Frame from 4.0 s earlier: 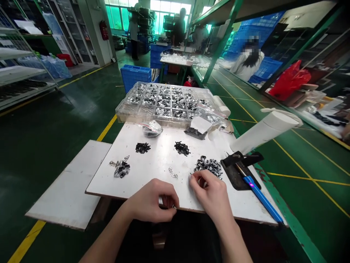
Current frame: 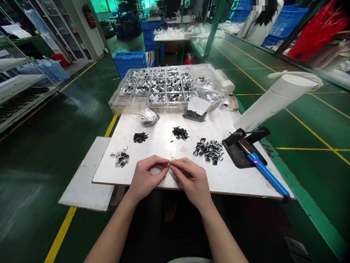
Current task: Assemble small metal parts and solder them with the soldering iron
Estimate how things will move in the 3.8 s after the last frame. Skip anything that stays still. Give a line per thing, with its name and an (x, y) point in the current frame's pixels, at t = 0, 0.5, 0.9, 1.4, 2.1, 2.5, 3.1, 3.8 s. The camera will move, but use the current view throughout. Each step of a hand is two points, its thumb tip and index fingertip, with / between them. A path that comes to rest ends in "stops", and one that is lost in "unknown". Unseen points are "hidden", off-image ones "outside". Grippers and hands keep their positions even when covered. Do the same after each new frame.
small silver and black metal clip: (168, 165) (168, 165) (166, 165) (166, 167) (166, 167) (167, 168) (169, 172) (170, 173)
left hand: (168, 167)/(171, 163) (170, 168)/(170, 163) (168, 166)/(168, 162) (166, 168)/(168, 166) (169, 168)/(169, 164) (168, 169)/(168, 166) (168, 174)/(168, 170) (170, 173)/(167, 167)
right hand: (173, 167)/(167, 163) (174, 169)/(165, 161) (172, 172)/(163, 159) (170, 169)/(165, 167) (171, 170)/(166, 167) (171, 169)/(167, 168) (171, 172)/(167, 168) (173, 172)/(169, 171)

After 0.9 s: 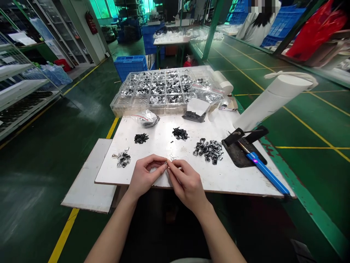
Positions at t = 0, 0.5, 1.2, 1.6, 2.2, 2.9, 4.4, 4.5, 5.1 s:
small silver and black metal clip: (166, 164) (166, 167) (166, 166) (168, 168) (169, 172) (170, 172) (169, 179) (169, 179) (171, 172)
left hand: (168, 165)/(168, 161) (166, 167)/(168, 165) (169, 167)/(169, 163) (168, 169)/(168, 166) (168, 174)/(168, 169) (170, 173)/(168, 167) (167, 174)/(170, 176) (168, 175)/(170, 176) (169, 171)/(173, 166)
right hand: (172, 172)/(163, 158) (170, 168)/(165, 167) (171, 169)/(166, 167) (171, 169)/(167, 167) (171, 172)/(167, 168) (173, 172)/(169, 171) (174, 175)/(169, 174) (173, 175)/(168, 175) (175, 172)/(171, 171)

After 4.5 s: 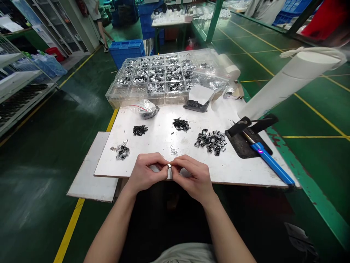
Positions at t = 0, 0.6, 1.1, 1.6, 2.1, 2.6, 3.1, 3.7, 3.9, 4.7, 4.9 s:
small silver and black metal clip: (170, 171) (171, 164) (168, 159) (163, 153) (166, 154) (169, 157) (170, 158) (170, 158) (170, 157) stops
small black pin: (172, 133) (172, 133) (172, 133) (171, 133) (171, 147) (170, 156) hidden hidden hidden hidden hidden
left hand: (168, 167)/(171, 168) (169, 163)/(174, 158) (169, 163)/(172, 153) (165, 156)/(165, 150) (168, 159)/(166, 150) (170, 158)/(171, 153) (170, 159)/(173, 155) (169, 158)/(174, 156) (170, 159)/(174, 157) (170, 160)/(167, 155) (171, 160)/(167, 154)
right hand: (174, 167)/(169, 167) (176, 164)/(172, 164) (168, 161)/(170, 158) (173, 133)/(171, 137) (172, 148)/(172, 148) (171, 156)/(172, 155) (171, 157)/(172, 155) (170, 156)/(171, 156) (170, 156)/(171, 156) (172, 161)/(168, 157) (170, 163)/(166, 157)

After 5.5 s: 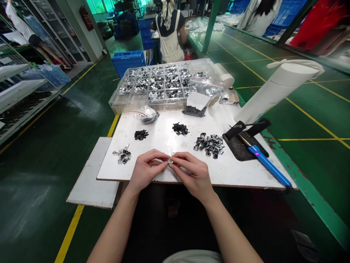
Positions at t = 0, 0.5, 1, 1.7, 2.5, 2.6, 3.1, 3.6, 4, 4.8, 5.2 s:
blue soldering iron: (264, 160) (264, 160) (264, 160) (264, 160) (264, 160) (264, 160) (260, 160) (238, 168) (215, 176) (211, 174) (211, 174)
right hand: (173, 165)/(167, 160) (173, 165)/(168, 160) (174, 163)/(166, 158) (175, 163)/(167, 160) (171, 160)/(168, 161) (172, 161)/(168, 160) (254, 156)/(257, 151) unknown

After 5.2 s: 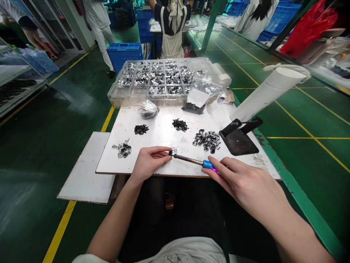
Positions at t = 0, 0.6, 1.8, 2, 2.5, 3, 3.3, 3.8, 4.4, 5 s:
small silver and black metal clip: (170, 153) (170, 152) (170, 151) (170, 151) (170, 152) (168, 151) (169, 152) (171, 157) (173, 161) (173, 161)
blue soldering iron: (211, 166) (210, 166) (211, 168) (210, 168) (210, 169) (291, 177) (256, 152) (249, 154) stops
left hand: (174, 158)/(172, 149) (174, 157)/(172, 149) (173, 156)/(171, 148) (173, 156)/(171, 148) (172, 156)/(171, 148) (171, 156)/(168, 148) (173, 158)/(169, 150) (175, 161)/(174, 155) (175, 167)/(177, 161) (175, 166)/(177, 160)
right hand: (208, 171)/(210, 157) (208, 169)/(210, 157) (206, 172)/(212, 161) (207, 172)/(212, 160) (207, 171)/(211, 165) (284, 173)/(287, 171) (253, 153)/(255, 151) (177, 134)/(174, 133) (146, 128)/(145, 132) (145, 127)/(141, 130)

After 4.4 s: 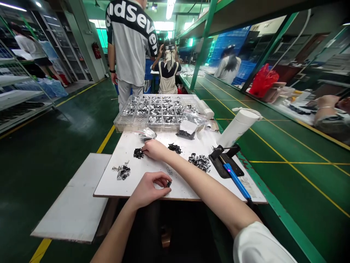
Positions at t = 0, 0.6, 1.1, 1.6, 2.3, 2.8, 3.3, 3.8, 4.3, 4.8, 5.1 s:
small silver and black metal clip: (169, 183) (169, 183) (167, 179) (163, 172) stops
small black plastic piece: hidden (141, 151) (147, 145) (172, 165) (166, 174) (168, 173) (168, 173) (169, 174) (170, 174) (167, 173) (167, 173)
left hand: (170, 190)/(172, 183) (170, 188)/(172, 182) (169, 183)/(170, 178) (164, 172)/(164, 169) (166, 175)/(165, 173) (169, 177)/(166, 170) (168, 177)/(169, 172) (168, 177)/(168, 172) (167, 176)/(169, 171) (165, 175)/(168, 171) (166, 177)/(164, 170)
right hand: (145, 151)/(144, 155) (144, 150)/(140, 153) (148, 147)/(144, 148) (172, 166)/(172, 159) (167, 176)/(165, 175) (170, 175)/(165, 171) (168, 175)/(167, 173) (169, 175)/(169, 174) (170, 174)/(171, 174) (169, 176)/(165, 175) (169, 176)/(165, 173)

